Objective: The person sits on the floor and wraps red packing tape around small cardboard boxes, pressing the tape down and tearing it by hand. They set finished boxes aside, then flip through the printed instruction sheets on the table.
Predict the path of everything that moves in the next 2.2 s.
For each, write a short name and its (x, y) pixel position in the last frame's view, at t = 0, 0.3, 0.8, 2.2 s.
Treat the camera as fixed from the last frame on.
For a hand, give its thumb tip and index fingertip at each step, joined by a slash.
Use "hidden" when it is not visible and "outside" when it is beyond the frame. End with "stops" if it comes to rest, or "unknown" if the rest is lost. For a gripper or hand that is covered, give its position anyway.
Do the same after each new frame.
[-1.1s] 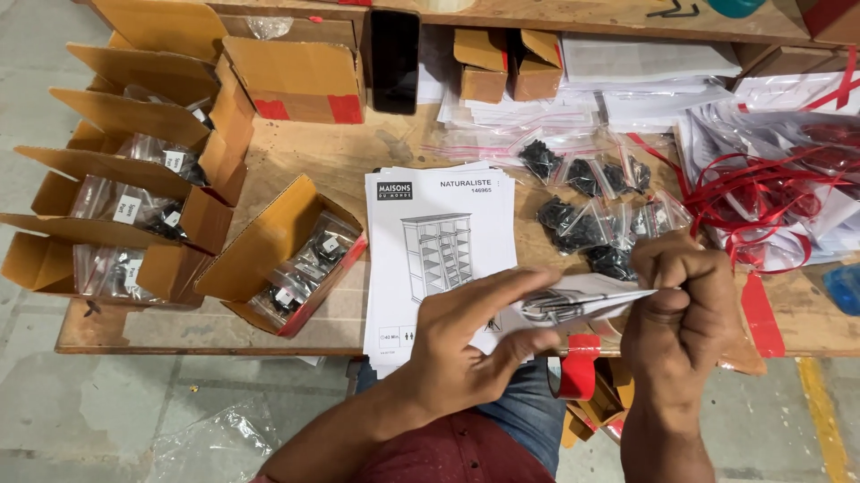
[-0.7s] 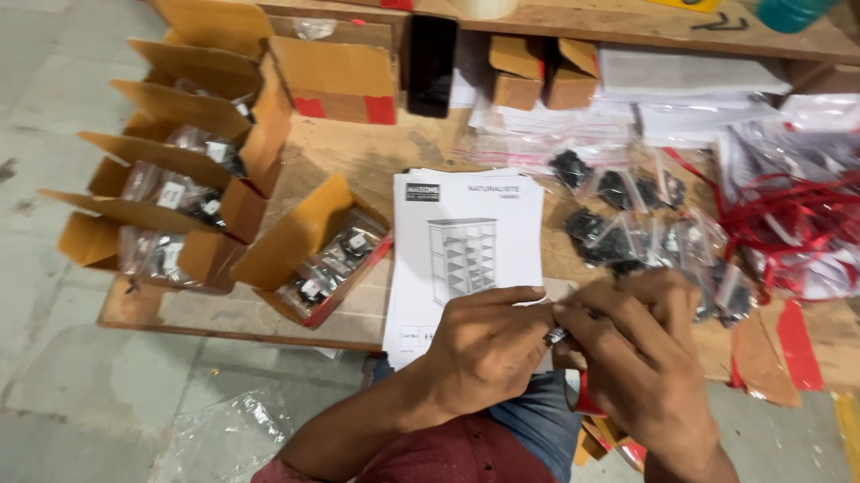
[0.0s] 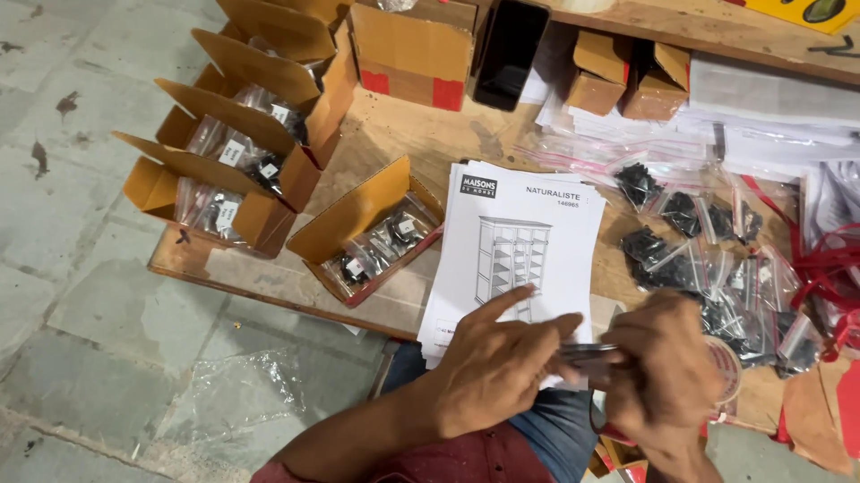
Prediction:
folded white instruction sheet: (586, 356) (575, 327) (561, 305) (532, 318)
left hand: (566, 349)/(555, 343) (533, 314)/(536, 317) (523, 294)/(530, 278) (490, 323)/(504, 306)
right hand: (616, 358)/(608, 331) (616, 344)/(612, 321) (631, 326)/(635, 335) (594, 345)/(580, 312)

